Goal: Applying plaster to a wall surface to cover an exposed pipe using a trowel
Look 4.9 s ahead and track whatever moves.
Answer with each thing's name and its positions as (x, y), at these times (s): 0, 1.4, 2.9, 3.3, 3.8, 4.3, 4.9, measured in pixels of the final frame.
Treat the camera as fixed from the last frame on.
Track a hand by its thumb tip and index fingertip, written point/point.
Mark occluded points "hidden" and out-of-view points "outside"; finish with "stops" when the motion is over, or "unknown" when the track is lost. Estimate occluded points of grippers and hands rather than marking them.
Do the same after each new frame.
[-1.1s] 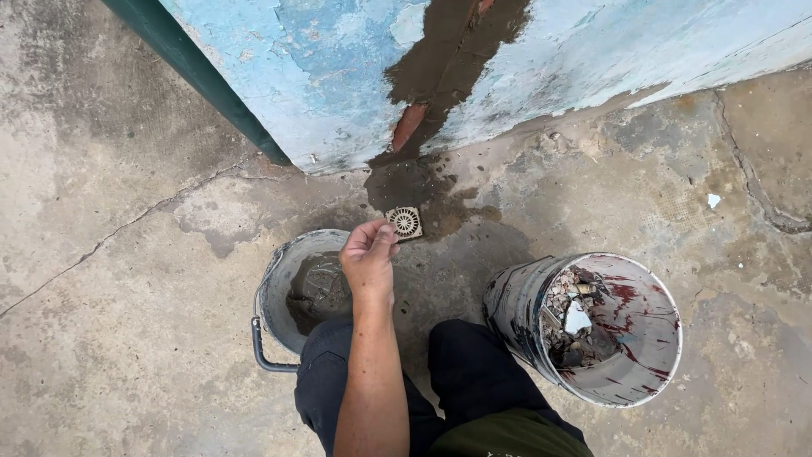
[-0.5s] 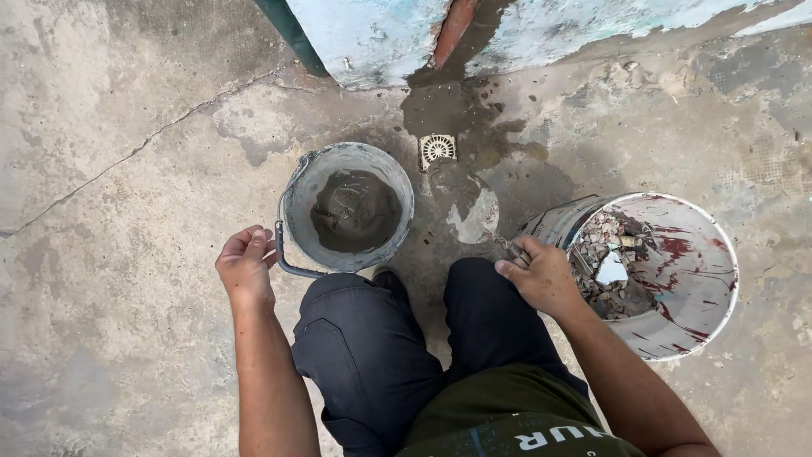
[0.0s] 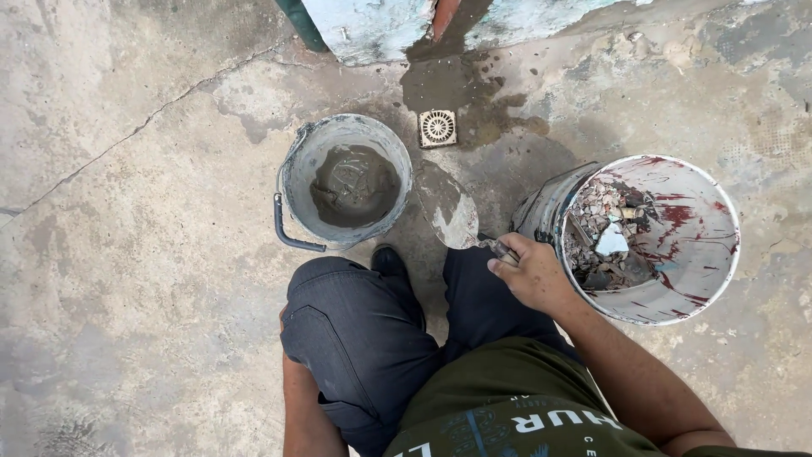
metal trowel with wooden handle: (457, 220) (376, 200) stops
small pale rubble chip: hidden hidden (467, 159) (459, 89) hidden hidden (436, 91)
right hand: (494, 261)/(497, 251) (575, 215)/(576, 218) (472, 156)/(472, 144) (451, 90)/(457, 83) (439, 18)/(445, 15) (438, 12)/(441, 14) (439, 105)/(441, 99)

